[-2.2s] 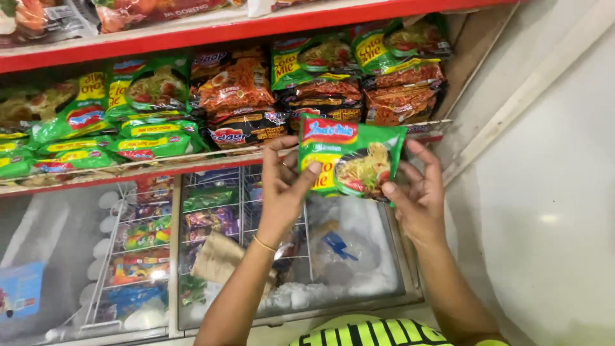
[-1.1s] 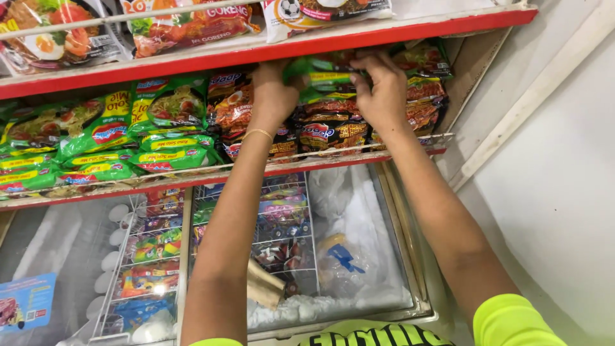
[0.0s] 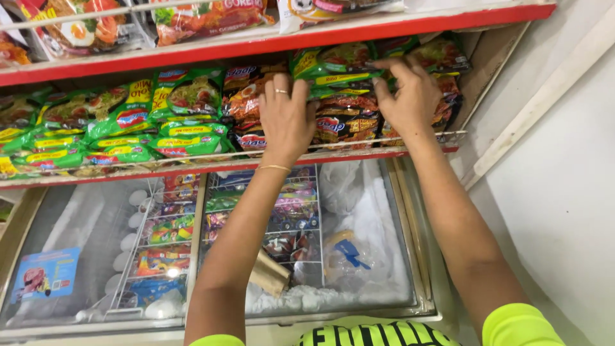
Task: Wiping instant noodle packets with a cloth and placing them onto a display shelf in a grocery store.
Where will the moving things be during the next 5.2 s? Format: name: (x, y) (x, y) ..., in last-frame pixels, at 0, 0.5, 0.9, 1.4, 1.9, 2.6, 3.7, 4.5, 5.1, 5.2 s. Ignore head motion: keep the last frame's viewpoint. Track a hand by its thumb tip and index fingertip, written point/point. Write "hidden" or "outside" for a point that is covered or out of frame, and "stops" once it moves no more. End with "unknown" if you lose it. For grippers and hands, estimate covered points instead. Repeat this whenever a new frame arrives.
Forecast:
beige cloth: (268, 272) (268, 272) (268, 272) (268, 272) (202, 294) outside outside outside outside outside
left hand: (313, 102)/(303, 87) (305, 97)/(299, 94) (309, 91)/(300, 85) (288, 221)/(285, 224) outside outside outside outside outside outside
right hand: (380, 82)/(378, 67) (379, 101)/(383, 71) (391, 85)/(386, 65) (382, 142)/(387, 133) (245, 290)/(231, 275) outside/(158, 334) outside outside/(106, 334) outside/(147, 329) (157, 339)/(160, 337)

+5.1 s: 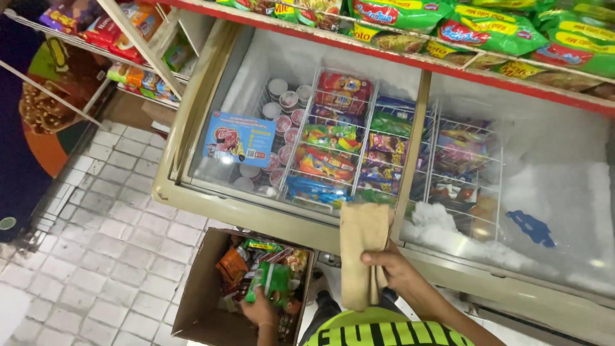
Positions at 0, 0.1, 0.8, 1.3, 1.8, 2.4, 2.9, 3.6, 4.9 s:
beige cloth: (364, 252) (373, 248) (454, 222) (504, 216) (509, 210) (492, 200) (511, 180) (491, 202) (493, 198)
green Indomie noodle packet: (269, 283) (254, 285) (425, 237) (483, 224) (477, 228) (472, 223) (488, 215) (509, 235) (484, 224)
left hand: (257, 289)/(254, 294) (240, 297)/(236, 301) (396, 236)/(394, 231) (448, 215)/(447, 213) (459, 231)/(457, 240) (449, 234)/(449, 244) (456, 230)/(456, 238) (490, 242)/(482, 237) (456, 230)/(445, 223)
right hand: (365, 260)/(356, 237) (377, 251)/(362, 249) (445, 244)/(449, 216) (493, 245)/(490, 210) (497, 244)/(493, 208) (486, 221)/(485, 198) (498, 201)/(500, 181) (498, 270)/(487, 244) (483, 218)/(486, 199)

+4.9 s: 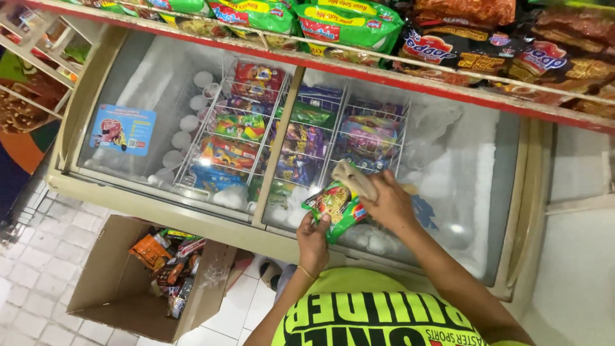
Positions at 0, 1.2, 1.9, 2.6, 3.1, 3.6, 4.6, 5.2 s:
beige cloth: (354, 180) (345, 181) (347, 177) (304, 180) (302, 175) (340, 178) hidden (321, 183)
green Indomie noodle packet: (338, 206) (338, 207) (337, 208) (311, 212) (299, 212) (294, 208) (347, 182) (329, 117)
left hand: (326, 213)/(321, 206) (330, 213)/(320, 206) (324, 210)/(318, 201) (300, 207)/(299, 200) (289, 210)/(290, 198) (275, 209)/(279, 204) (287, 182)/(314, 142) (293, 123)/(287, 106)
right hand: (361, 201)/(367, 182) (352, 198)/(354, 178) (352, 194)/(358, 177) (311, 195)/(313, 176) (305, 190)/(313, 174) (336, 195)/(353, 187) (377, 216)/(378, 190) (366, 143)/(400, 103)

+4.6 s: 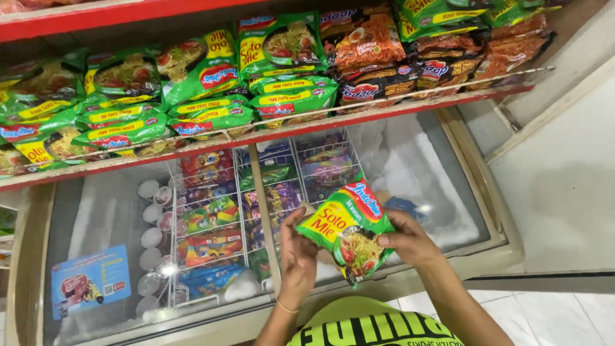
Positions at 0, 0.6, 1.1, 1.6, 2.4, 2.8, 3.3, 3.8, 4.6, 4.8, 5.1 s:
green Indomie noodle packet: (346, 229) (308, 183) (298, 180) (288, 171) (284, 32) (286, 36) (292, 32) (290, 35) (294, 30) (292, 31) (291, 36)
left hand: (306, 261)/(303, 209) (278, 202)/(263, 188) (270, 199)/(255, 186) (259, 194)/(246, 183) (267, 59)/(254, 24) (275, 54)/(263, 18) (270, 51)/(272, 18) (267, 60)/(272, 9) (269, 60)/(275, 10) (271, 66)/(272, 2) (271, 72)/(267, 15)
right hand: (382, 243)/(369, 220) (351, 192)/(360, 148) (343, 187)/(352, 154) (337, 185)/(338, 178) (335, 46)/(326, 36) (314, 53)/(310, 18) (320, 49)/(305, 11) (317, 57)/(301, 4) (318, 55)/(308, 6) (316, 59)/(307, 11) (318, 70)/(312, 15)

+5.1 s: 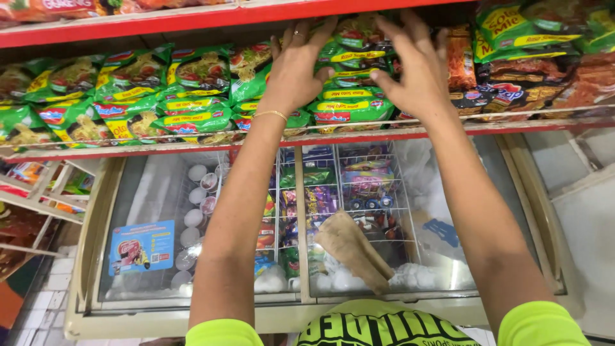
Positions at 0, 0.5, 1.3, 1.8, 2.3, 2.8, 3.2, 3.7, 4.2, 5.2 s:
beige cloth: (353, 250) (332, 236) (296, 301) (233, 333) (200, 344) outside (210, 335) (277, 286) (352, 243) (342, 215)
green Indomie noodle packet: (354, 40) (338, 37) hidden hidden hidden hidden hidden hidden hidden hidden
green Indomie noodle packet: hidden (201, 331) (201, 331) (201, 331) (199, 329) (197, 328) outside (202, 320) (320, 260) (322, 256)
left hand: (326, 74)/(333, 17) (279, 202)/(280, 199) (300, 325)/(277, 312) outside (204, 314)/(212, 321) (190, 335)/(196, 335) outside outside/(176, 318) (320, 271)/(304, 264) (313, 263)/(303, 268)
right hand: (375, 78)/(380, 21) (340, 274)/(336, 235) (321, 304)/(306, 291) outside/(242, 335) outside/(209, 338) outside outside/(220, 331) (286, 295)/(274, 300) (348, 258)/(359, 254) (354, 234)/(354, 212)

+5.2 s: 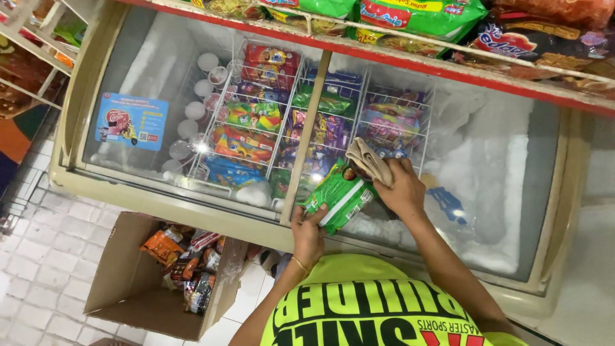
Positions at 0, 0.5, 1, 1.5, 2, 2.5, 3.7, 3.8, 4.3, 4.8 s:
beige cloth: (370, 161) (364, 162) (347, 167) (374, 160) (379, 159) (387, 148) (370, 144) (371, 146) (335, 186) (358, 171)
green Indomie noodle packet: (338, 197) (352, 192) (345, 211) (331, 202) (335, 207) (343, 195) (323, 185) stops
left hand: (326, 201)/(314, 203) (382, 237)/(372, 214) (333, 227)/(323, 208) (306, 202)/(309, 195) (276, 194)/(308, 196) (294, 190)/(322, 194) (285, 189)/(303, 186) (293, 188)/(304, 188) stops
right hand: (375, 186)/(382, 163) (360, 186)/(359, 186) (369, 165)/(358, 192) (364, 191)/(370, 164) (374, 193)/(373, 165) (381, 183)/(380, 159) (367, 159)/(378, 144) (363, 163)/(378, 150) (343, 204)/(347, 184) (364, 190)/(374, 175)

